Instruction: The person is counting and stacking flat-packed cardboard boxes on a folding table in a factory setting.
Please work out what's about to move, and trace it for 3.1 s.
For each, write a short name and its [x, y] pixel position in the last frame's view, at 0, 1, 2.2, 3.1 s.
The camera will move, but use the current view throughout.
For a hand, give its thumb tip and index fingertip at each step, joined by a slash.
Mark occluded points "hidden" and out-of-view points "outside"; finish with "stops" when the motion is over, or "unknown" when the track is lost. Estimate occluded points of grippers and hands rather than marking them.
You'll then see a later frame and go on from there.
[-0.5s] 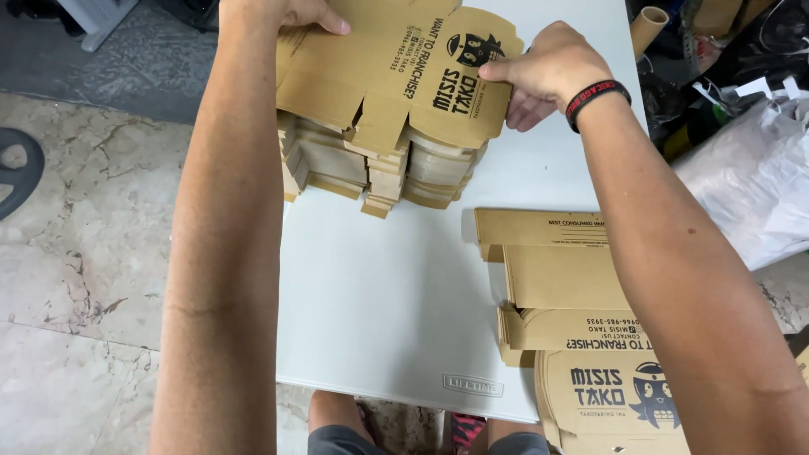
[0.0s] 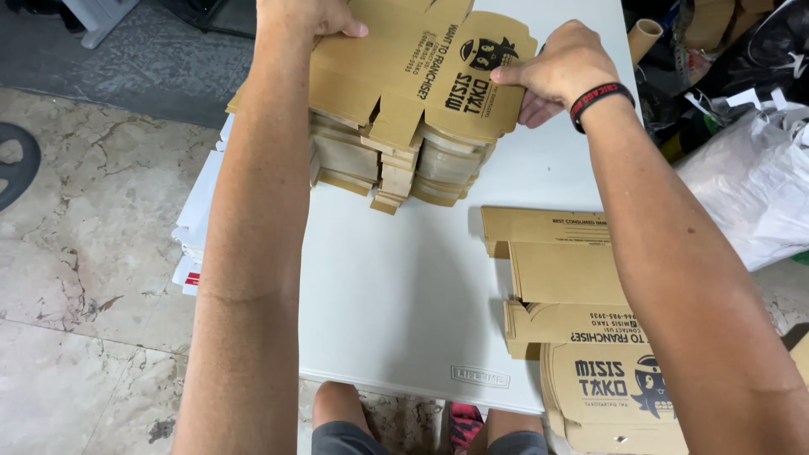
bunch of flat brown printed cardboard boxes: [411, 66] [399, 38] [375, 236] [391, 319]
left hand: [366, 31]/[330, 26] [249, 2]/outside [312, 268]/[291, 242] [162, 436]/[255, 387]
right hand: [487, 80]/[520, 97] outside [465, 151]/[461, 109] [495, 388]/[479, 263]

